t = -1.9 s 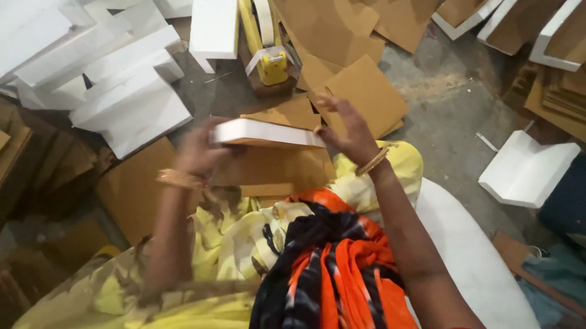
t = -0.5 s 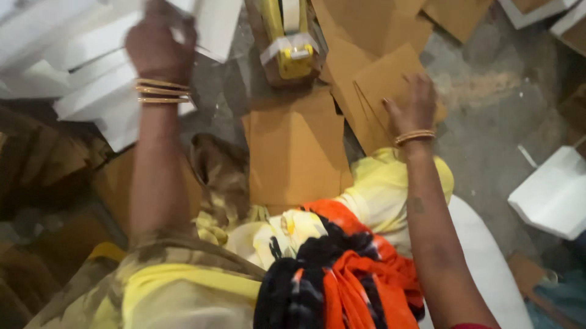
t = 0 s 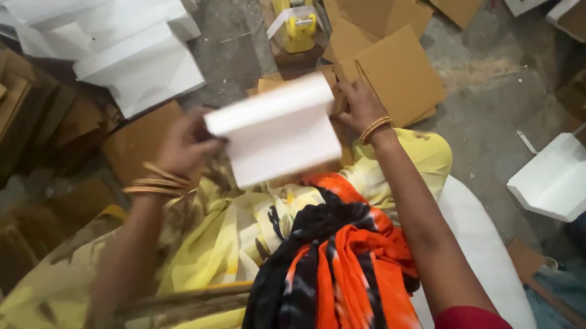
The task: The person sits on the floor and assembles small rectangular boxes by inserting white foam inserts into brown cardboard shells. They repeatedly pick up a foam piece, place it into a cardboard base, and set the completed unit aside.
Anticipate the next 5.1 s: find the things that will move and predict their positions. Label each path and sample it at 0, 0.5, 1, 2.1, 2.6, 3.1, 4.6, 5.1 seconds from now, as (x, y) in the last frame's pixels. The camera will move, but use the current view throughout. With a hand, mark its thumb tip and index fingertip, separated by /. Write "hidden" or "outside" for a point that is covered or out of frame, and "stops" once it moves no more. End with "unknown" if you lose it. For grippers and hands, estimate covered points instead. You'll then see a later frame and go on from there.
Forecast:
white L-shaped foam insert: (277, 130) (294, 152) (296, 148) (308, 109) (315, 100) (315, 94) (300, 88) (293, 81)
brown cardboard sheet: (298, 82) (282, 109) (294, 120) hidden hidden hidden hidden hidden
brown cardboard sheet: (401, 78) (401, 78) (401, 78) (401, 78) (401, 78) (399, 63) (317, 124) (310, 123)
left hand: (223, 143)/(220, 120) (246, 140)/(244, 123) (257, 134)/(248, 107) (275, 114)/(257, 103) (309, 108)/(292, 91) (310, 105)/(294, 86) (287, 107)/(287, 85) (282, 102)/(276, 76)
right hand: (334, 117)/(338, 87) (315, 120)/(315, 107) (330, 160)/(330, 126) (334, 107)/(356, 63) (364, 91)/(381, 65) (390, 80)/(399, 61) (298, 156)/(293, 125) (283, 146)/(282, 122)

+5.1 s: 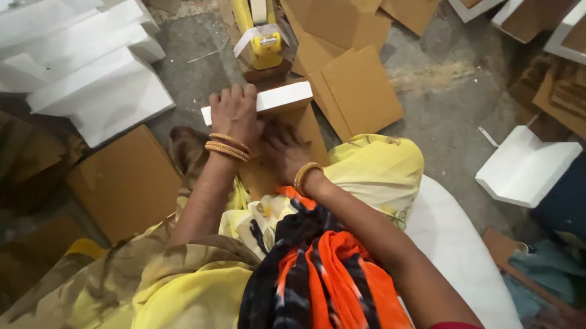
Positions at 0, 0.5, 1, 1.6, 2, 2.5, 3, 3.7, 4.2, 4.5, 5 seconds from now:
white L-shaped foam insert: (267, 100) (261, 96) (257, 90) (257, 88) (256, 87) (255, 89) (252, 96) (262, 111) (271, 106) (272, 110) (297, 102)
brown cardboard sheet: (288, 137) (274, 129) (267, 123) (268, 117) (264, 118) (271, 118) (264, 120) (267, 136) (277, 139) (278, 139) (293, 131)
left hand: (258, 118)/(251, 94) (260, 113)/(245, 91) (250, 106)/(245, 79) (252, 107)/(245, 83) (256, 105)/(243, 77) (249, 108)/(244, 83) (246, 112)/(241, 88) (255, 124)/(253, 99) (263, 122)/(262, 96) (260, 120)/(263, 98) (253, 120)/(253, 95)
right hand: (262, 162)/(260, 138) (306, 188)/(299, 163) (275, 169)/(276, 148) (275, 29)/(277, 40) (296, 105)/(295, 104) (298, 99)/(299, 71) (283, 65)/(288, 34) (296, 96)/(292, 70) (303, 118)/(305, 97) (313, 110)/(310, 92) (329, 47)/(324, 40)

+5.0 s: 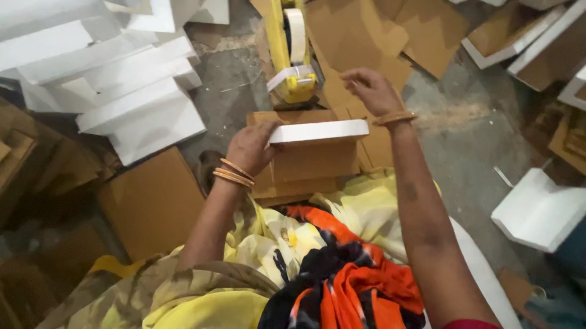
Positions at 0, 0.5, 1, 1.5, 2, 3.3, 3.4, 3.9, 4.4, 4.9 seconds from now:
white L-shaped foam insert: (319, 132) (326, 113) (328, 109) (314, 113) (348, 111) (321, 143) (321, 144) (331, 135) (334, 114) (289, 126)
brown cardboard sheet: (316, 159) (336, 138) (342, 138) (323, 147) (322, 152) (323, 171) (322, 172) (326, 164) (313, 159) (299, 153)
left hand: (277, 146)/(278, 123) (286, 125)/(286, 105) (300, 127)/(290, 108) (290, 134)/(291, 110) (295, 134)/(290, 112) (301, 157)/(291, 125) (312, 161)/(301, 125) (302, 153)/(287, 110) (304, 149)/(305, 118) (277, 133)/(277, 124)
right hand: (349, 84)/(344, 77) (303, 136)/(299, 133) (299, 139)/(295, 137) (313, 99)/(317, 72) (301, 93)/(302, 59) (334, 157)/(322, 130) (334, 159)/(322, 133) (341, 147)/(331, 123) (350, 145)/(354, 134) (341, 105)/(340, 100)

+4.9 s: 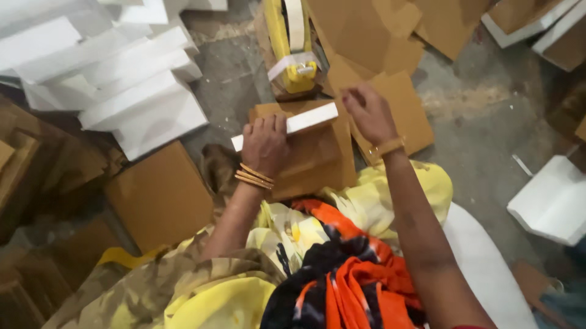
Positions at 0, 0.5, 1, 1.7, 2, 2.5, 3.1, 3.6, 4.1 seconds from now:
white L-shaped foam insert: (293, 122) (290, 119) (290, 115) (291, 120) (291, 116) (303, 134) (301, 132) (331, 126) (324, 121)
brown cardboard sheet: (304, 151) (299, 147) (301, 148) (304, 150) (304, 148) (308, 162) (308, 162) (326, 155) (320, 151)
left hand: (281, 130)/(281, 121) (281, 126)/(278, 114) (289, 134)/(281, 115) (283, 130)/(282, 113) (293, 136)/(284, 119) (297, 143)/(297, 128) (290, 138)/(295, 125) (289, 139)/(289, 124) (286, 132)/(292, 116)
right hand: (348, 99)/(347, 93) (325, 108)/(324, 108) (320, 125)/(334, 118) (318, 90)/(321, 57) (310, 95)/(317, 55) (337, 125)/(333, 104) (322, 139)/(330, 132) (383, 103)/(369, 91) (318, 109)/(315, 108)

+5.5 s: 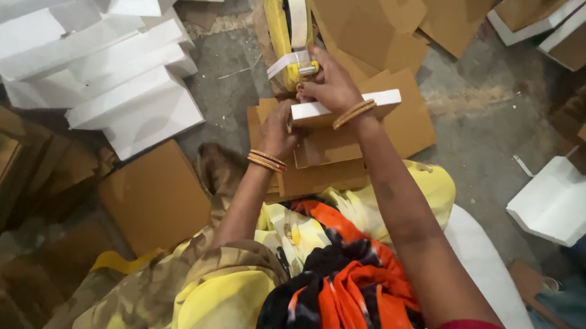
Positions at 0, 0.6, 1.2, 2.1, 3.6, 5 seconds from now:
white L-shaped foam insert: (334, 105) (337, 128) (336, 129) (320, 125) hidden hidden
brown cardboard sheet: (334, 142) (334, 157) (333, 160) (324, 155) hidden hidden
white L-shaped foam insert: (137, 111) (137, 111) (137, 111) (137, 111) (147, 106) (365, 130)
brown cardboard sheet: (316, 178) (316, 178) (316, 178) (316, 178) (316, 178) (314, 159)
left hand: (306, 130)/(298, 106) (304, 142)/(295, 125) (315, 145)/(310, 121) (286, 144)/(281, 126) (279, 154)/(258, 129) (279, 139)/(266, 113)
right hand: (302, 86)/(309, 48) (307, 114)/(305, 84) (305, 108)/(297, 89) (351, 139)/(350, 118) (180, 105)/(164, 83) (396, 142)/(410, 121)

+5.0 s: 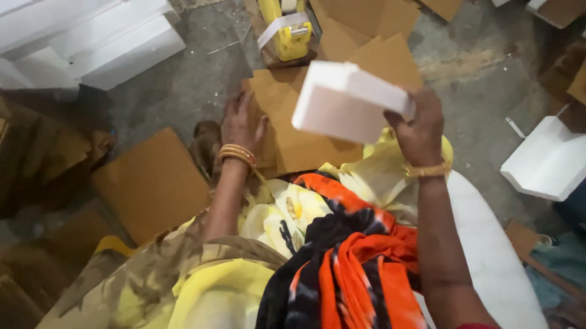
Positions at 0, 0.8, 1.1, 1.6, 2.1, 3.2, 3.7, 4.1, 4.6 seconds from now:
white L-shaped foam insert: (350, 102) (345, 175) (347, 178) (351, 204) (327, 169) (306, 132) (306, 125) (309, 122) (312, 120)
brown cardboard sheet: (298, 133) (330, 100) (328, 102) (366, 109) (348, 114) (347, 94) (359, 81) (369, 71) (369, 62)
brown cardboard sheet: (389, 64) (389, 64) (389, 64) (389, 64) (389, 64) (389, 64) (389, 64) (389, 64) (392, 78)
left hand: (265, 117)/(250, 90) (356, 120)/(364, 107) (361, 124)/(372, 114) (375, 114)/(374, 108) (295, 68)/(288, 48) (303, 131)/(306, 96) (291, 124)/(270, 107) (306, 120)/(290, 101) (307, 118)/(292, 100)
right hand: (382, 113)/(395, 89) (372, 186)/(363, 170) (367, 193)/(364, 173) (391, 214)/(383, 201) (365, 169)/(364, 139) (316, 126)/(337, 96) (321, 116)/(342, 77) (355, 99)/(363, 65) (392, 93)/(420, 64)

